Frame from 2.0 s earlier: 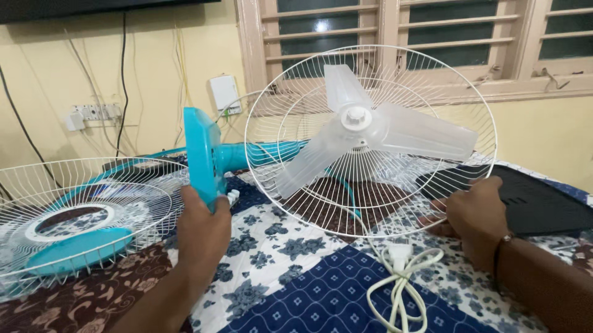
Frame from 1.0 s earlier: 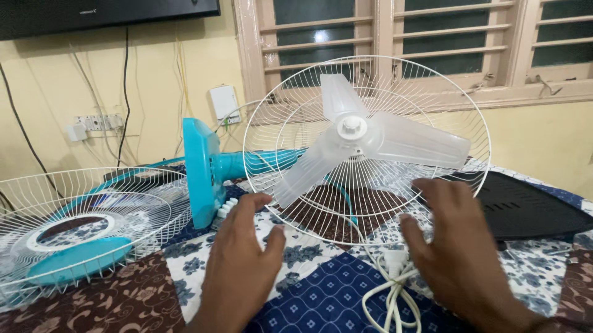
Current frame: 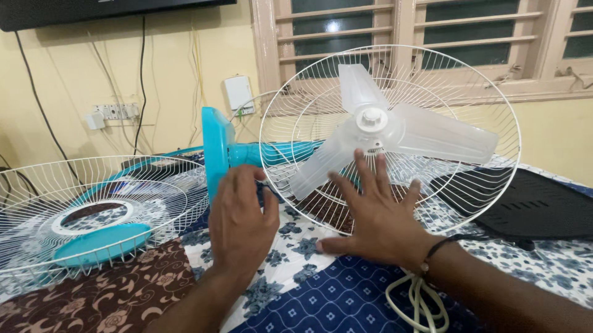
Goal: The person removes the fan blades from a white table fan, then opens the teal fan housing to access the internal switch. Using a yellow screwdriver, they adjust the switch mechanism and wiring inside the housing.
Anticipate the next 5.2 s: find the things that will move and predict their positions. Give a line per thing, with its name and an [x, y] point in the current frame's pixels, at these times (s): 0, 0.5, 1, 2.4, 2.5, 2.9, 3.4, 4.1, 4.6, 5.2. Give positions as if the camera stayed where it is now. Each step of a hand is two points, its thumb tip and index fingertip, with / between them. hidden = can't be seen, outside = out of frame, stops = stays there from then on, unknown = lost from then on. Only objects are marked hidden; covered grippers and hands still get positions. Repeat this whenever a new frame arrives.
teal table fan with white grille: [334, 148] [333, 150] [326, 146] [321, 172] [324, 173] [329, 172] [360, 159] [356, 165] [351, 157] [346, 156]
black push-button switch: [245, 196] [245, 196] [245, 196] [245, 196] [245, 196] [245, 196] [245, 196] [245, 196] [245, 196] [279, 239]
left hand: [267, 191]/[258, 178] [243, 166]/[194, 135] [253, 170]/[238, 159] [230, 116]/[228, 134] [234, 123]/[242, 143] [241, 132]/[270, 148] [266, 150]/[287, 158] [288, 132]/[300, 146] [266, 146]/[283, 172] [283, 223]/[275, 229]
right hand: [322, 250]/[334, 173] [343, 237]/[335, 217] [376, 214]/[353, 194] [355, 178]/[372, 165] [350, 201]/[365, 176] [375, 194]/[382, 170] [418, 137]/[414, 111] [421, 153]/[408, 153] [416, 140]/[406, 149] [410, 159]/[427, 151]

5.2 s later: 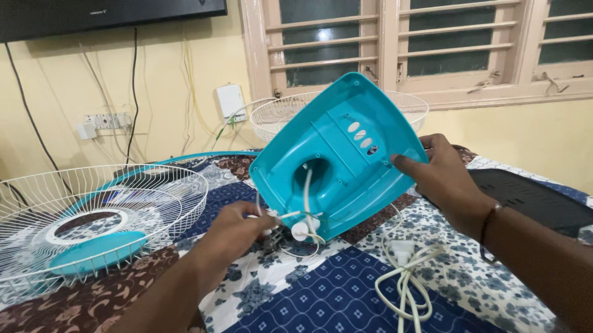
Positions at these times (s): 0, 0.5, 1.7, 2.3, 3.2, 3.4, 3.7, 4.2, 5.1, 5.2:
black push-button switch: [272, 237] [278, 245] [264, 232] [318, 209] [351, 172] [352, 175] [345, 183] [349, 183] [355, 142] [353, 147]
white power cord with plug: [406, 272] [406, 272] [406, 272] [406, 272] [402, 270] [401, 271] [401, 276] [409, 285] [406, 277] [404, 277]
left hand: [276, 222]/[268, 229] [269, 198]/[250, 198] [266, 194]/[232, 182] [278, 133]/[284, 162] [289, 233]/[267, 202] [290, 228]/[280, 211] [265, 213]/[261, 216] [284, 161]/[281, 150] [258, 161]/[248, 163] [254, 148]/[252, 155]
right hand: [396, 159]/[412, 152] [398, 159]/[418, 146] [412, 153]/[444, 127] [328, 221]/[313, 178] [360, 166]/[350, 177] [360, 171]/[352, 177] [355, 181]/[357, 179] [357, 180]/[358, 173] [365, 146]/[368, 138] [363, 153]/[365, 140]

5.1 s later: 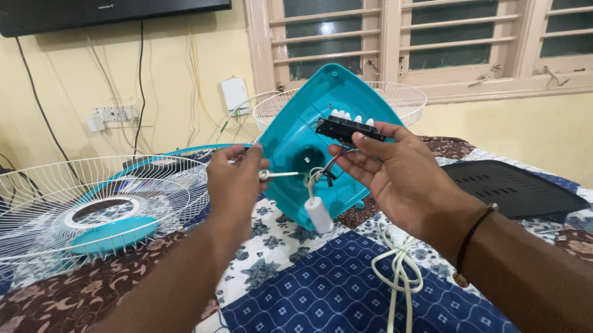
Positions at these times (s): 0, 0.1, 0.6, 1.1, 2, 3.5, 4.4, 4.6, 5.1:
black push-button switch: [350, 130] [348, 134] [344, 149] [351, 136] [358, 140] [354, 131] [352, 128] stops
white power cord with plug: [399, 258] [398, 259] [389, 256] stops
left hand: [258, 151]/[249, 153] [255, 138]/[252, 145] [224, 203]/[222, 200] [261, 206]/[259, 208] [281, 197]/[248, 173] [337, 124]/[332, 62] [336, 128]/[327, 66] stops
right hand: [360, 134]/[364, 127] [358, 140]/[361, 128] [350, 154]/[359, 145] [359, 146]/[372, 128] [364, 149]/[378, 132] [369, 145]/[367, 144] [369, 144]/[365, 146] [371, 144]/[365, 150] [373, 149]/[365, 152]

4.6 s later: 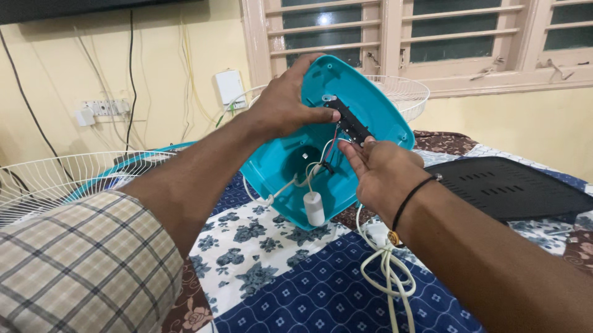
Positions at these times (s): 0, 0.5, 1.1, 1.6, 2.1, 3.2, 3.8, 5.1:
left hand: [335, 122]/[322, 60] [334, 121]/[321, 62] [332, 120]/[317, 60] [330, 120]/[316, 60] [339, 120]/[320, 60] [336, 119]/[311, 76] [352, 122]/[319, 77] [342, 117]/[307, 77]
right hand: [368, 140]/[362, 146] [371, 145]/[363, 149] [388, 141]/[420, 112] [374, 141]/[391, 127] [374, 144]/[394, 128] [367, 139]/[391, 126] [368, 142]/[387, 126] [374, 149]/[374, 152]

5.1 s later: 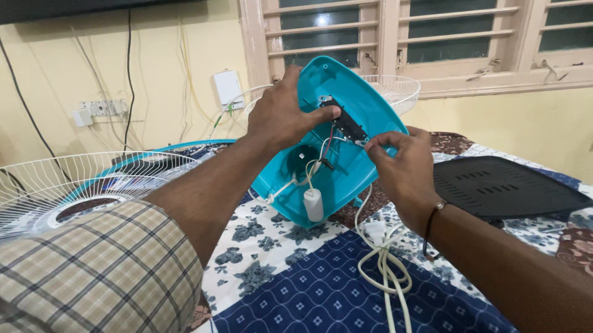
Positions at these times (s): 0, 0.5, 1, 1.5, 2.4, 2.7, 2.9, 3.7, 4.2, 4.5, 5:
black push-button switch: [344, 121] [348, 122] [351, 123] [349, 129] [351, 125] [351, 124] [352, 125] [352, 125] [351, 125] [353, 127] [349, 132]
black base cover plate: [502, 187] [502, 187] [502, 187] [502, 187] [488, 173] [475, 168] [461, 166] stops
small metal screw: hidden hidden hidden hidden hidden hidden hidden hidden [373, 135] [350, 106] [332, 108]
right hand: [370, 148]/[371, 151] [374, 145]/[377, 149] [430, 168]/[432, 161] [464, 182]/[461, 183] [485, 199]/[480, 209] [486, 187]/[470, 193] [461, 181]/[456, 185] [432, 179]/[434, 187] [377, 122]/[377, 119] [351, 95]/[352, 90] [334, 101]/[338, 98]

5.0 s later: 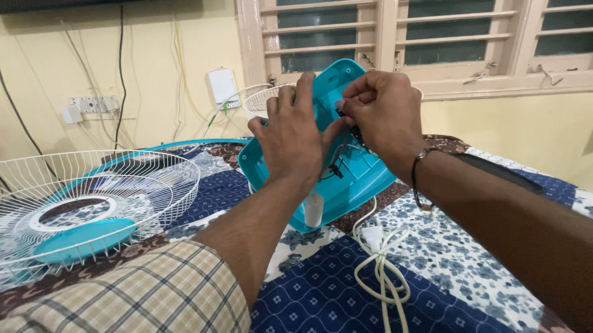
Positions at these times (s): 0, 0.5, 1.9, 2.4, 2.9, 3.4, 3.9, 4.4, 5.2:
black push-button switch: [357, 135] [358, 135] hidden hidden hidden hidden hidden [349, 110] hidden
right hand: [343, 102]/[347, 99] [344, 108]/[345, 105] [343, 104]/[350, 114] [345, 101]/[352, 105] [341, 103]/[354, 108] [341, 106]/[350, 108] [336, 102]/[353, 110] [334, 113]/[355, 99] [337, 104]/[354, 114]

